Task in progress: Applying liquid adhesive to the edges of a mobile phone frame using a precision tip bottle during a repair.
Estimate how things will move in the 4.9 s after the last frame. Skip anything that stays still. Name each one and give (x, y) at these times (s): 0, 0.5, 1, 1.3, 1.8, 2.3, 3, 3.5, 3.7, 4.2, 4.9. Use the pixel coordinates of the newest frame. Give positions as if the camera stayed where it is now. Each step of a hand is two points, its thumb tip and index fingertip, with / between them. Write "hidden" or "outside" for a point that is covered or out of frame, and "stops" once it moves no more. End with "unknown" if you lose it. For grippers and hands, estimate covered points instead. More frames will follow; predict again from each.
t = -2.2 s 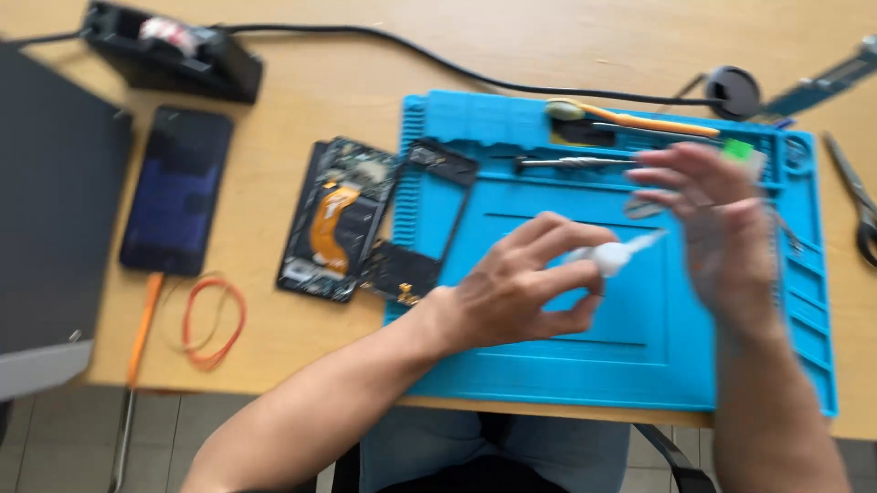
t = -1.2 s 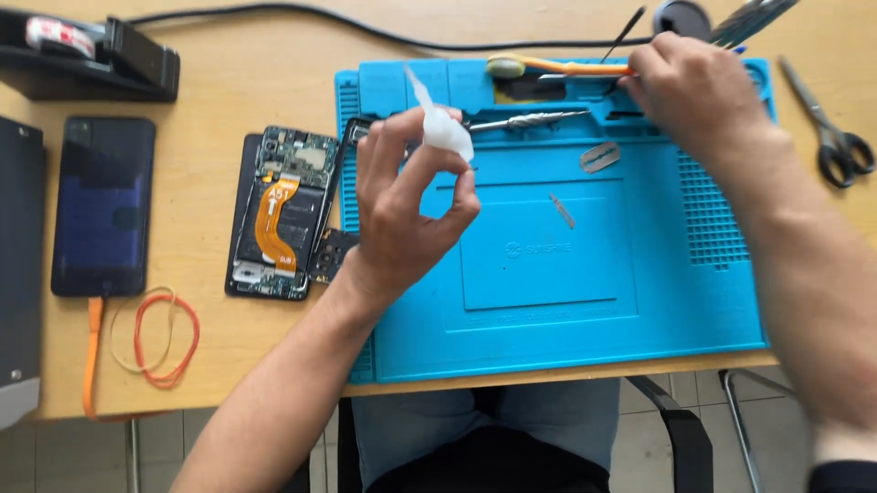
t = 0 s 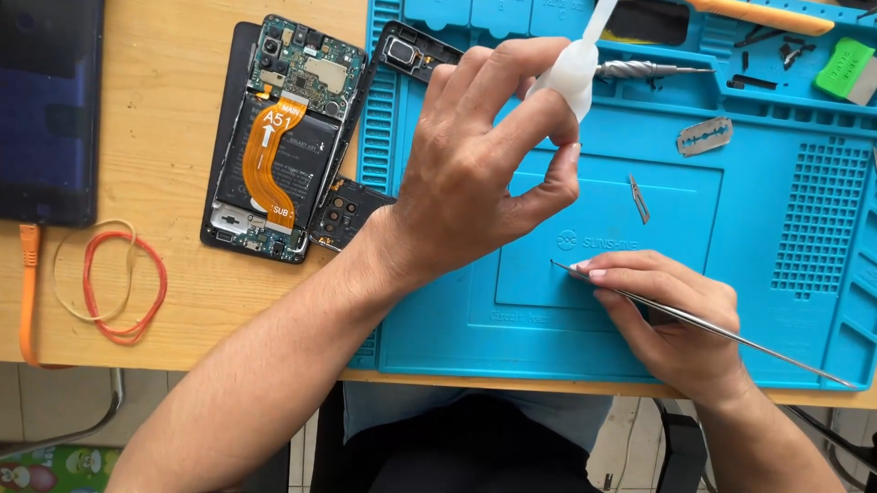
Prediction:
white glue bottle with precision tip: (573, 77) (576, 77) (577, 75) (578, 78) (581, 78) (601, 203) (598, 189) (596, 189) (596, 189) (620, 206) outside
long metal tweezers: (699, 323) (703, 306) (706, 306) (706, 309) (705, 315) (729, 316) (779, 281) (784, 296) (794, 299) (775, 181) (769, 190)
tiny black plastic bit: (552, 262) (552, 262) (552, 262) (552, 262) (552, 262) (592, 256) (650, 247) stops
left hand: (565, 135)/(556, 136) (566, 134)/(557, 134) (565, 133)/(555, 136) (565, 135)/(556, 136) (568, 142)/(561, 140) (574, 219)/(567, 226) (578, 213)/(574, 218) (580, 211)/(575, 213) (581, 213)/(578, 212) (612, 236)/(612, 235) (607, 314)/(615, 315)
right hand: (596, 288)/(589, 280) (602, 290)/(604, 272) (607, 288)/(610, 269) (606, 288)/(607, 274) (607, 287)/(608, 275) (637, 281)/(644, 270) (712, 270)/(718, 254) (710, 276)/(714, 261) (739, 280)/(749, 259) (787, 208)/(817, 165) outside

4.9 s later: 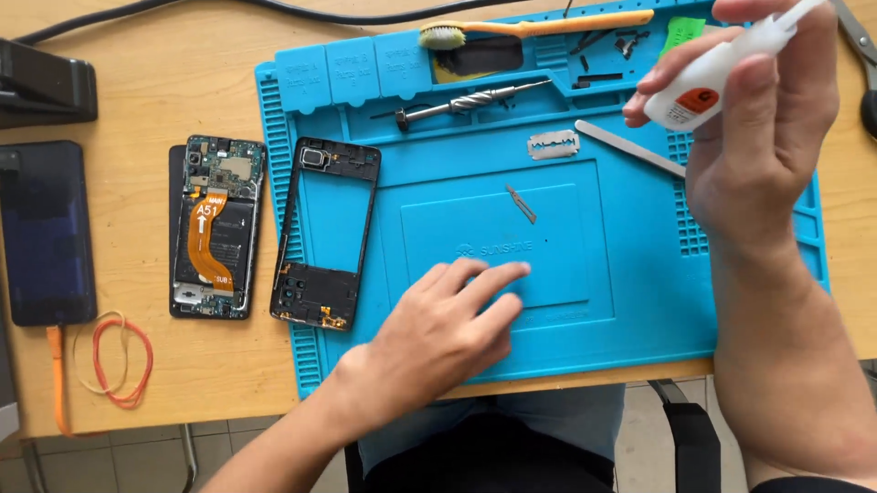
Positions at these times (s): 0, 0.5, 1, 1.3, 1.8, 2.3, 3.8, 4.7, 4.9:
white glue bottle with precision tip: (706, 82) (696, 98) (694, 95) (671, 106) (654, 121) (649, 123) (647, 120) (599, 236) (602, 237)
left hand: (497, 310)/(498, 310) (517, 284)/(533, 280) (504, 303)/(508, 307) (509, 286)/(520, 284) (528, 278)/(532, 278) (527, 290)/(531, 285) (506, 277)/(520, 270) (519, 234)/(520, 225) (510, 233)/(509, 219)
right hand: (746, 59)/(715, 24) (687, 102)/(669, 54) (681, 103)/(666, 57) (658, 113)/(643, 68) (631, 130)/(630, 76) (625, 132)/(622, 80) (621, 128)/(622, 77) (534, 242)/(535, 226) (537, 240)/(542, 227)

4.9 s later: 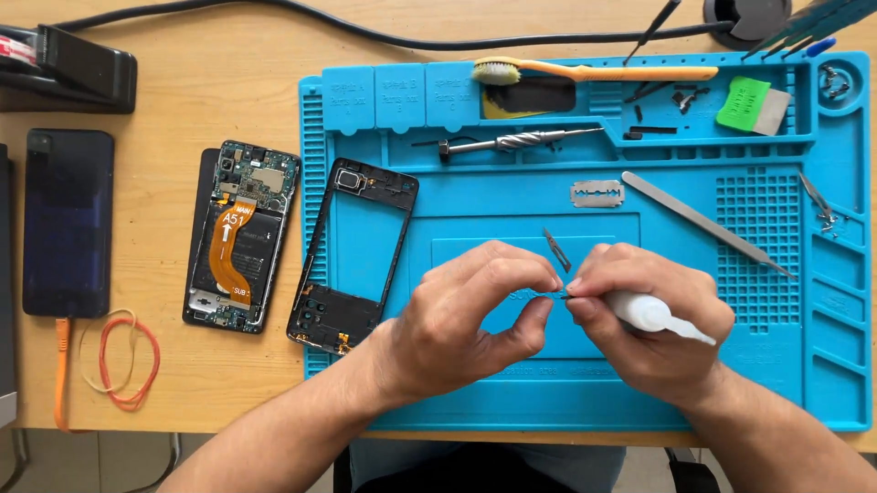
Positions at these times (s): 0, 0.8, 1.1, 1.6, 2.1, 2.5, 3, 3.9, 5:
white glue bottle with precision tip: (644, 312) (617, 311) (615, 311) (704, 226) (676, 254) (670, 268) (742, 261) (753, 286) (737, 314)
small thin black plastic strip: (565, 294) (544, 291) (543, 291) (538, 279) (527, 269) (527, 269) (532, 268) (540, 277) (546, 282)
left hand: (548, 297)/(550, 285) (525, 277)/(526, 288) (527, 278)/(523, 291) (518, 277)/(518, 281) (507, 254)/(499, 275) (505, 252)/(498, 274) (520, 260)/(511, 271) (525, 267)/(516, 279) (526, 271)/(522, 285)
right hand: (573, 303)/(579, 290) (550, 296)/(562, 289) (549, 296)/(559, 289) (685, 245)/(746, 204) (653, 280)/(660, 240) (647, 294)/(651, 251) (779, 289)/(764, 253) (790, 292)/(755, 262) (774, 325)/(714, 291)

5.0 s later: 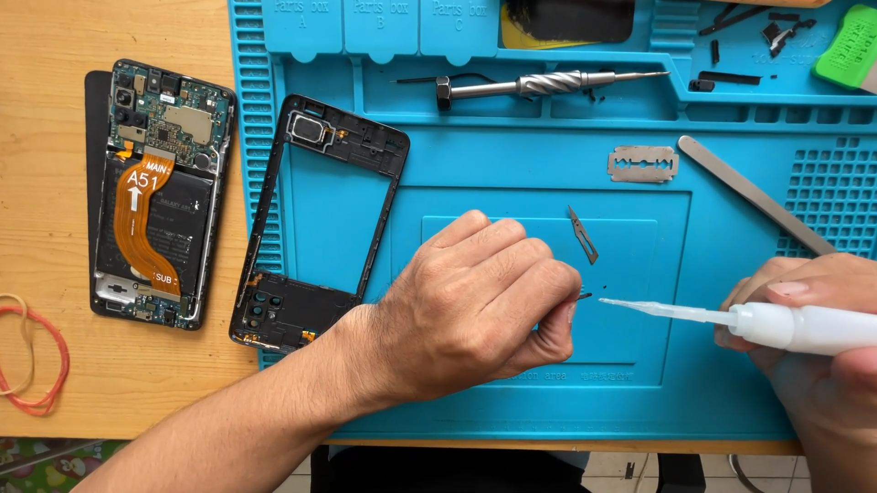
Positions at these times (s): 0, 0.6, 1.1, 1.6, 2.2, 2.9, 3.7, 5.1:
white glue bottle with precision tip: (802, 329) (791, 339) (797, 341) (794, 339) (798, 345) (795, 341) (789, 348) (840, 269)
right hand: (858, 353)/(771, 294) (842, 359)/(758, 299) (858, 374)/(771, 304) (847, 366)/(765, 304) (857, 375)/(775, 309) (854, 372)/(769, 306) (850, 380)/(760, 310) (857, 271)/(827, 321)

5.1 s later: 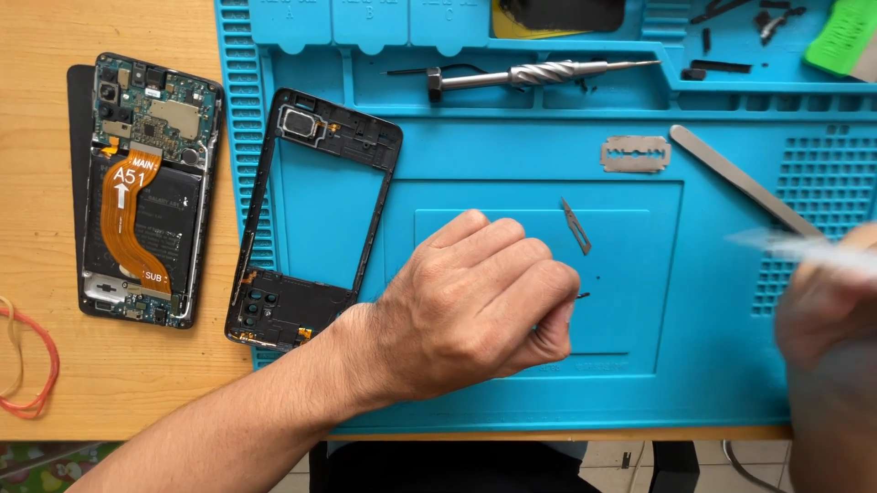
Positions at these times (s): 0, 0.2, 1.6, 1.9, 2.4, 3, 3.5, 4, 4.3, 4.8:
white glue bottle with precision tip: (829, 255) hidden outside outside hidden hidden hidden hidden hidden hidden
long metal tweezers: (754, 189) (754, 189) (754, 189) (754, 189) (813, 285) (749, 289) (745, 293) (747, 299) (746, 318) (734, 322)
small thin black plastic strip: (582, 296) (584, 305) (580, 297) (565, 312) hidden hidden hidden hidden hidden (581, 293)
tiny black plastic bit: (598, 277) (598, 277) (598, 277) (598, 277) (598, 277) (598, 277) (598, 277) (595, 280) (592, 295) (579, 305)
left hand: (559, 274)/(544, 296) (566, 286)/(548, 304) (563, 289)/(555, 309) (541, 282)/(535, 305) (544, 279)/(527, 303) (543, 289)/(525, 302) (538, 286)/(525, 305) (544, 281)/(527, 305) (567, 291)/(532, 306) (555, 275)/(543, 300)

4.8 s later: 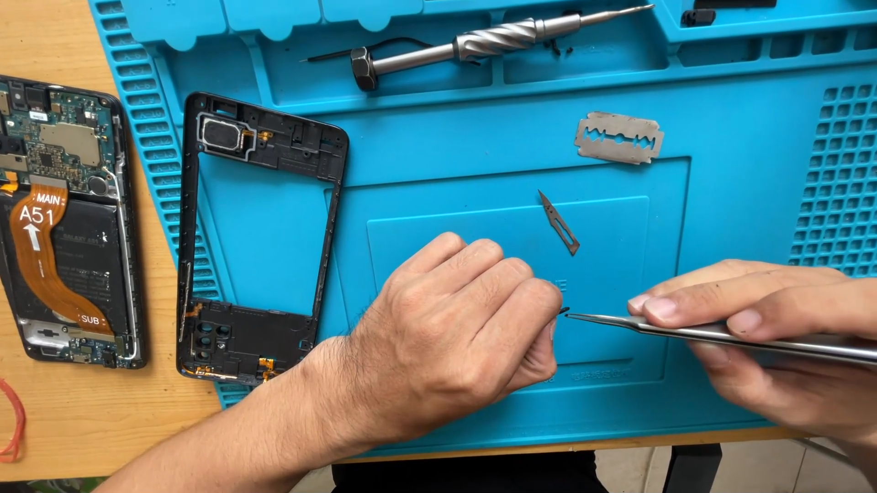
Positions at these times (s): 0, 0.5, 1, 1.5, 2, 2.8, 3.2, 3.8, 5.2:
small thin black plastic strip: (563, 311) (563, 310) (564, 310) (565, 309) (564, 309) (566, 311) (567, 310) (568, 311) (588, 387)
left hand: (531, 291)/(520, 319) (542, 296)/(522, 319) (538, 296)/(519, 323) (541, 295)/(522, 320) (543, 297)/(523, 319) (543, 296)/(522, 321) (546, 300)/(524, 320) (546, 298)/(526, 320) (555, 398)/(536, 370)
right hand: (701, 344)/(745, 329) (694, 341)/(738, 325) (692, 337)/(730, 325) (687, 336)/(728, 325) (690, 341)/(726, 319) (700, 341)/(736, 320) (698, 341)/(736, 321) (700, 342)/(736, 319) (871, 302)/(841, 235)

